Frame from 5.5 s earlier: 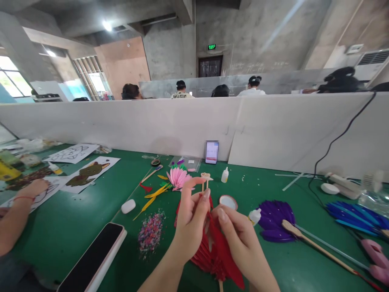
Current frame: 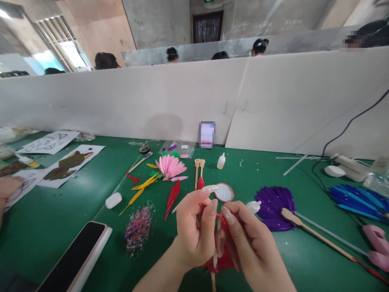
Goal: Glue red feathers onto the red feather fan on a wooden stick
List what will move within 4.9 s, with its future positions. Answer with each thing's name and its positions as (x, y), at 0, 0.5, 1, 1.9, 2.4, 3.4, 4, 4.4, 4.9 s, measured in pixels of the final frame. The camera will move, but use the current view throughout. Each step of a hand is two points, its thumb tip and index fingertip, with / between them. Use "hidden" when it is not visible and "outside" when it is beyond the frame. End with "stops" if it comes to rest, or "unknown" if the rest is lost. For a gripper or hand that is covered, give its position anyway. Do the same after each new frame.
single red feather: (224, 225) (223, 224) (220, 227) (225, 230) (225, 224) (242, 210) (266, 208) (272, 201) (273, 211)
left hand: (209, 209)/(207, 193) (206, 203)/(204, 186) (207, 206)/(205, 188) (209, 198)/(209, 181) (210, 202)/(209, 183) (202, 190)/(203, 178) (215, 197)/(214, 183) (214, 204)/(219, 191) (218, 206)/(219, 186)
right hand: (223, 212)/(218, 230) (223, 215)/(220, 230) (220, 215)/(216, 232) (225, 214)/(226, 239) (225, 211)/(228, 238) (269, 197)/(256, 209) (226, 210)/(226, 207) (250, 204)/(249, 204) (236, 215)/(232, 213)

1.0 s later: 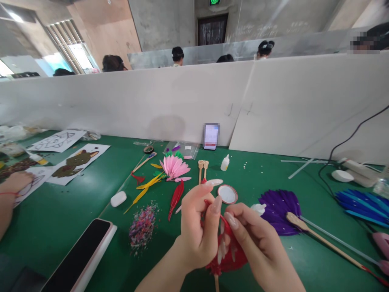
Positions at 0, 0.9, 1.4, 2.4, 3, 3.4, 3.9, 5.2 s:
single red feather: (227, 227) (232, 230) (232, 224) (249, 211) (274, 210) (279, 202) (281, 213) (337, 218)
long red tassel: (176, 197) (176, 197) (176, 197) (176, 197) (176, 197) (176, 197) (176, 197) (177, 189)
left hand: (214, 206)/(214, 188) (217, 198)/(217, 182) (217, 202)/(217, 183) (209, 190)/(210, 178) (222, 197)/(221, 184) (221, 204)/(226, 191) (225, 207)/(226, 187) (189, 202)/(187, 195)
right hand: (226, 215)/(222, 232) (232, 214)/(232, 240) (231, 212)/(234, 239) (275, 199)/(263, 211) (233, 211)/(233, 208) (257, 205)/(256, 205) (243, 215)/(239, 213) (309, 214)/(281, 229)

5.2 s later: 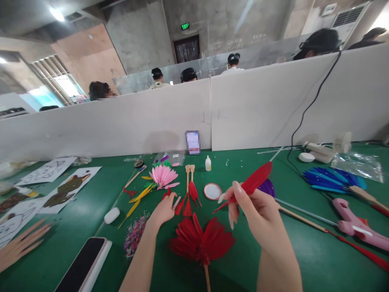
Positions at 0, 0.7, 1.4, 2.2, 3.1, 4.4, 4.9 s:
single red feather: (249, 184) (278, 188) (264, 184) (208, 208) (200, 176) (214, 177) (216, 178)
pink tweezers: (176, 203) (177, 212) (175, 213) (136, 203) (103, 172) (152, 188) (151, 186)
long red tassel: (167, 195) (159, 200) stops
left hand: (179, 206)/(177, 200) (173, 210)/(169, 204) (177, 210)/(172, 208) (184, 190)/(187, 195) (174, 198)/(174, 194) (183, 194)/(186, 190) (182, 193)/(186, 188)
right hand: (233, 186)/(222, 201) (256, 191)/(245, 208) (243, 190)/(238, 203) (199, 212)/(202, 233) (187, 180)/(182, 191) (197, 180)/(189, 179) (198, 182)/(190, 180)

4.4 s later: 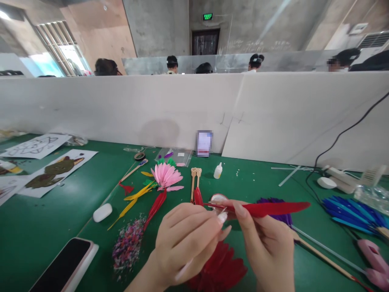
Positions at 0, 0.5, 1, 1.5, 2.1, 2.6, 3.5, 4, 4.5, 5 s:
single red feather: (263, 209) (261, 209) (260, 208) (261, 208) (259, 208) (259, 205) (263, 209) (257, 203) (253, 197) (249, 198)
pink tweezers: (199, 245) (197, 239) (200, 241) (199, 245) (181, 229) (191, 239) (195, 241) (180, 228) (191, 192) (203, 211)
left hand: (213, 226)/(223, 225) (210, 222)/(223, 221) (208, 226)/(223, 223) (208, 226)/(222, 224) (196, 213)/(197, 213) (204, 227)/(213, 224) (211, 228)/(222, 228) (193, 213)/(200, 208) (204, 202)/(210, 211) (212, 209)/(211, 236)
right hand: (232, 206)/(219, 202) (230, 206)/(216, 201) (232, 207)/(217, 201) (234, 205)/(218, 203) (236, 205)/(219, 208) (236, 204)/(221, 212) (232, 209)/(219, 214) (238, 201)/(222, 209) (238, 194)/(222, 197) (223, 201)/(221, 209)

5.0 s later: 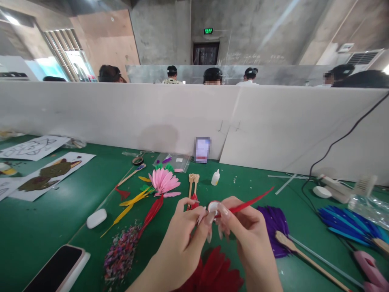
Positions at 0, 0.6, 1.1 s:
single red feather: (244, 205) (242, 208) (263, 226)
pink tweezers: (199, 217) (195, 222) (196, 234)
left hand: (208, 216)/(206, 243) (210, 213)/(207, 248) (217, 232)/(212, 262)
right hand: (219, 207)/(217, 216) (249, 196)/(242, 205) (230, 227)/(221, 234)

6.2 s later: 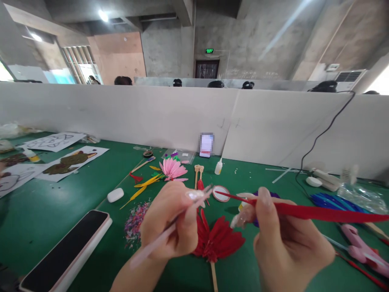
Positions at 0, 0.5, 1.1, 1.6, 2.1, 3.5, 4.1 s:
single red feather: (304, 212) (291, 210) (291, 211) (281, 205) (323, 213) (335, 235) (275, 188)
pink tweezers: hidden (207, 240) (210, 243) (207, 247) (147, 206) (156, 188) (190, 179)
right hand: (253, 198)/(253, 203) (239, 196)/(240, 199) (238, 198)/(238, 201) (238, 197)/(237, 201) (268, 198)/(263, 203) (250, 209)/(256, 204) (240, 189)/(239, 190)

